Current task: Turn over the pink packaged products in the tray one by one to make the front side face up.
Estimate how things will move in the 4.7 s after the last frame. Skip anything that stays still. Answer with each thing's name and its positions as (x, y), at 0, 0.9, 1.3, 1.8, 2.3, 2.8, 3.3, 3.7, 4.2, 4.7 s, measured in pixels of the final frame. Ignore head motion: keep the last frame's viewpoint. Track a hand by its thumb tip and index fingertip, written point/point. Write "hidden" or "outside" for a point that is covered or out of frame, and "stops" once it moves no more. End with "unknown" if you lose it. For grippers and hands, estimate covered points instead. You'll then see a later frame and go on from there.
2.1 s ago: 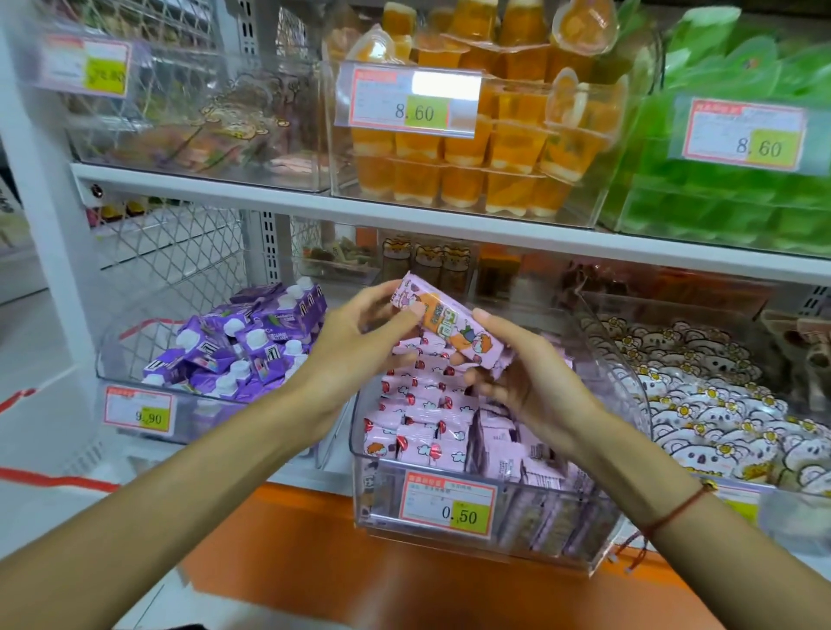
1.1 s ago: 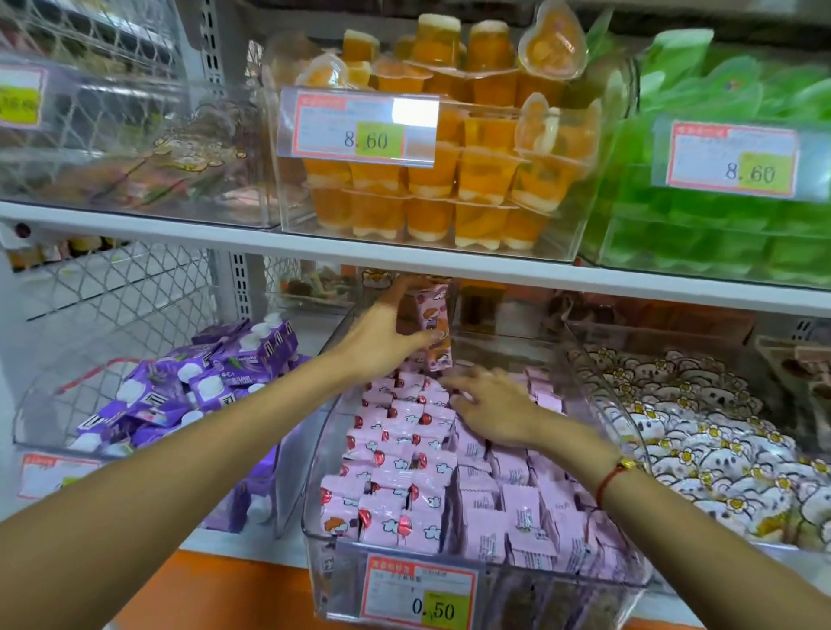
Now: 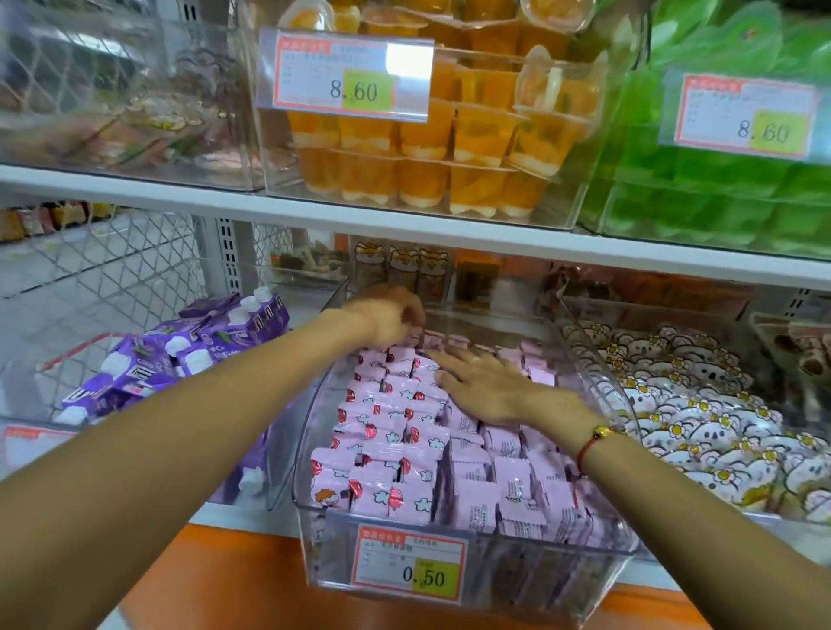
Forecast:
pink snack packet: hidden (426, 282) (424, 305) (436, 307) (428, 287) (431, 300) (432, 357) hidden hidden hidden
pink snack packet: (474, 509) (474, 509) (474, 509) (474, 509) (474, 509) (474, 509) (474, 509) (474, 509) (474, 509) (453, 481)
left hand: (412, 320)/(424, 322) (400, 253)/(399, 249) (377, 264)/(379, 281) (405, 307)/(405, 294) (434, 296)/(426, 273) (434, 309)/(424, 268) (437, 324)/(436, 329) (438, 354)/(435, 338) (442, 493)/(451, 449) (411, 466)/(422, 444)
right hand: (433, 367)/(423, 344) (437, 360)/(431, 341) (427, 333)/(430, 294) (476, 288)/(451, 304) (460, 332)/(449, 324) (435, 361)/(422, 337) (457, 373)/(450, 340) (460, 428)/(455, 386) (447, 499)/(450, 470) (444, 468)/(443, 440)

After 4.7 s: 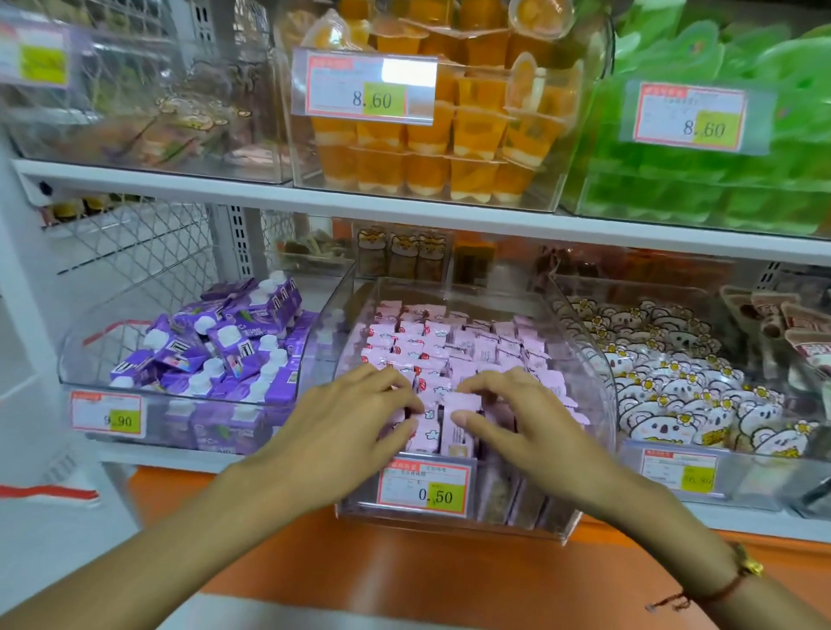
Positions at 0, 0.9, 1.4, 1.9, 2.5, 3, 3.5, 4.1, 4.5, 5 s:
pink snack packet: (458, 425) (488, 388) (476, 368) (469, 432) hidden hidden (470, 437) stops
pink snack packet: hidden hidden hidden hidden hidden (474, 393) (473, 384) (464, 378) (548, 333) (501, 350)
left hand: (423, 414)/(431, 399) (421, 341)/(480, 396) (453, 363)/(446, 316) (482, 415)/(484, 384) (464, 447)/(474, 423) (465, 460)/(485, 426) (454, 429)/(468, 367) (436, 360)/(442, 372) (452, 361)/(456, 340) (496, 483)/(493, 432)
right hand: (451, 413)/(449, 393) (523, 355)/(501, 364) (501, 399)/(507, 363) (504, 444)/(492, 430) (467, 410)/(462, 387) (473, 374)/(479, 352) (520, 353)/(501, 358) (490, 381)/(477, 372) (528, 353)/(544, 337) (493, 357)/(533, 296)

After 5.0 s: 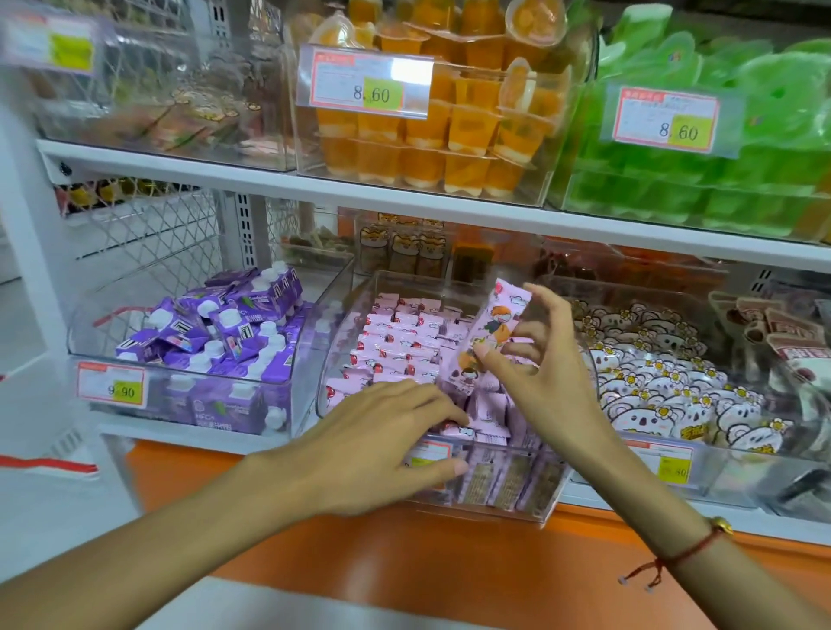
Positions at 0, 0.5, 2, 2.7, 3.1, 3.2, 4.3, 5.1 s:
pink snack packet: (486, 335) (446, 400) hidden hidden hidden hidden hidden hidden
pink snack packet: hidden hidden (454, 341) (445, 338) (504, 307) (499, 311) hidden hidden
left hand: (473, 457)/(475, 413) (414, 396)/(433, 384) (432, 374)/(444, 324) (439, 329)/(441, 319) (456, 367)/(457, 357) (465, 394)/(457, 369) (445, 392)/(444, 364) (461, 405)/(449, 373)
right hand: (477, 341)/(518, 285) (457, 396)/(438, 387) (503, 323)/(484, 323) (451, 354)/(453, 320) (493, 313)/(510, 308) (489, 315)/(509, 305) (463, 350)/(451, 344) (452, 340)/(461, 333)

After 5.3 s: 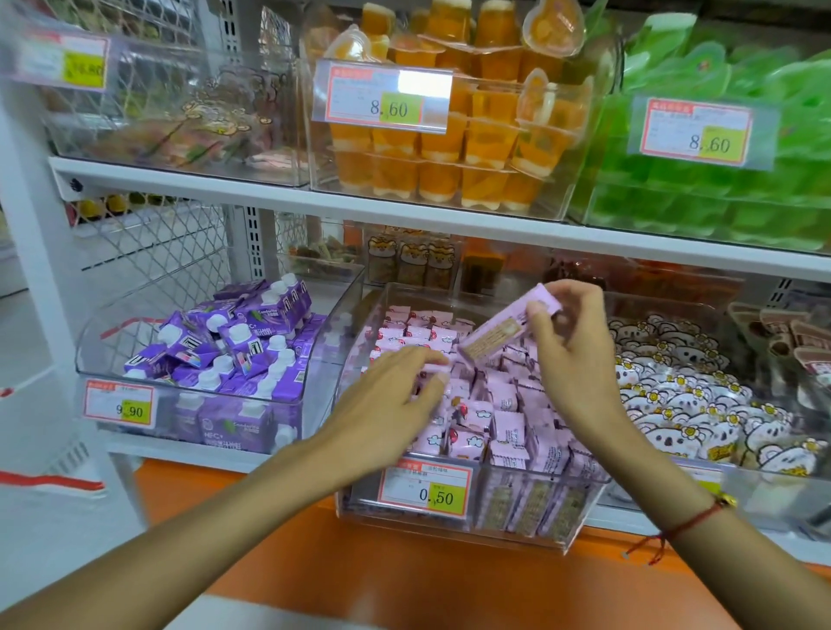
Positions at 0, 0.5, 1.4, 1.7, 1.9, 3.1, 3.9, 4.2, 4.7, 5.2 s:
pink snack packet: (506, 325) (479, 330) (433, 318) (452, 326) (457, 338) hidden hidden hidden hidden hidden
pink snack packet: hidden hidden hidden hidden hidden hidden (467, 372) (477, 334) (483, 320) (463, 337)
left hand: (449, 372)/(457, 354) (454, 347)/(461, 325) (427, 305)/(425, 281) (444, 314)/(450, 289) (451, 330)/(462, 305) (464, 401)/(463, 368) (464, 386)/(465, 366) (462, 383)/(461, 363) (454, 354)/(474, 299) (459, 321)/(470, 325)
right hand: (534, 300)/(541, 287) (530, 301)/(510, 316) (449, 402)/(456, 376) (451, 435)/(451, 378) (454, 452)/(454, 385) (482, 372)/(465, 360) (456, 364)/(462, 369) (496, 307)/(496, 304) (530, 301)/(515, 309) (471, 351)/(458, 305)

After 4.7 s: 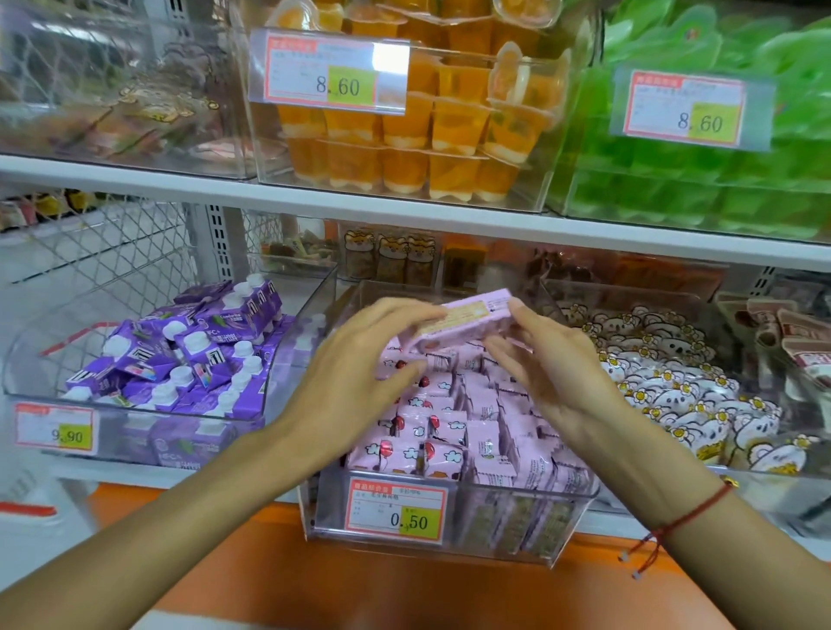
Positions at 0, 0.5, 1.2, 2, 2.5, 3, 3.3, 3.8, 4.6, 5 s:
pink snack packet: (458, 322) (435, 343) (446, 329) hidden hidden hidden hidden hidden hidden hidden
pink snack packet: hidden hidden hidden (449, 347) (445, 333) (471, 323) (457, 309) (455, 316) (446, 327) hidden
left hand: (427, 361)/(446, 301) (430, 326)/(443, 329) (416, 374)/(425, 361) (430, 380)/(440, 358) (428, 381)/(436, 358) (422, 363)/(443, 295) (420, 318)/(421, 297) (405, 305)/(425, 316) (425, 373)/(439, 359) (421, 370)/(438, 356)
right hand: (508, 299)/(493, 309) (444, 358)/(429, 307) (443, 326)/(456, 298) (448, 344)/(441, 339) (458, 295)/(454, 298) (517, 309)/(499, 309) (511, 291)/(495, 300) (441, 352)/(462, 324) (434, 333)/(455, 300) (430, 355)/(440, 389)

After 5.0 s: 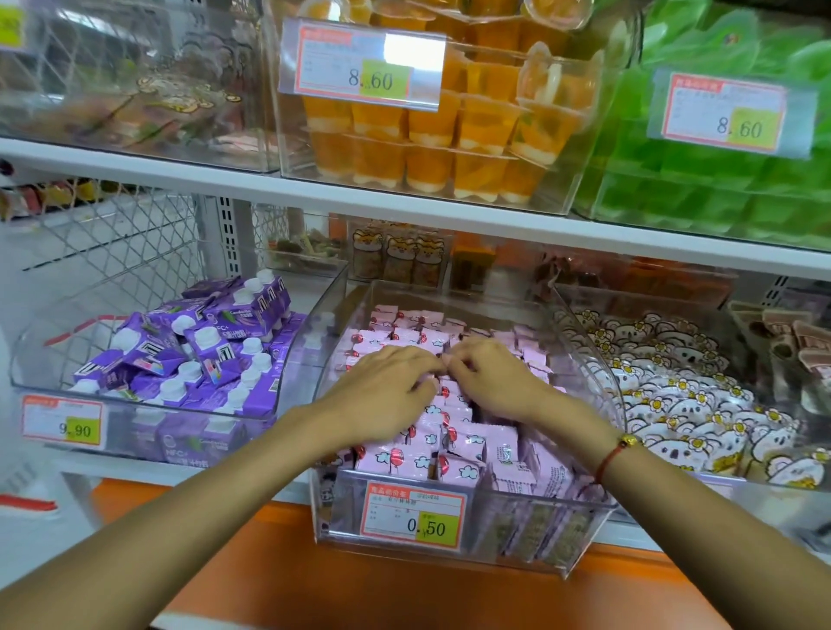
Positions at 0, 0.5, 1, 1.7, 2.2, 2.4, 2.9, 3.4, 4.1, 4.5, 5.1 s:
pink snack packet: hidden hidden (458, 328) (446, 315) (457, 323) (466, 299) (473, 327) hidden hidden hidden hidden
pink snack packet: hidden hidden hidden hidden hidden hidden hidden hidden hidden (441, 303) (461, 307)
left hand: (436, 373)/(453, 359) (464, 331)/(472, 321) (466, 291)/(457, 298) (392, 285)/(411, 288) (436, 297)/(425, 277) (432, 290)/(418, 276) (432, 371)/(431, 345) (427, 333)/(439, 321) (450, 326)/(447, 324) (421, 273)/(428, 280) (415, 277)/(429, 286)
right hand: (444, 358)/(454, 393) (448, 391)/(451, 363) (460, 372)/(451, 362) (435, 343)/(448, 300) (467, 307)/(436, 328) (480, 305)/(480, 291) (467, 332)/(474, 308) (448, 357)/(459, 380) (447, 365)/(448, 344) (448, 365)/(447, 345) (456, 327)/(461, 287)

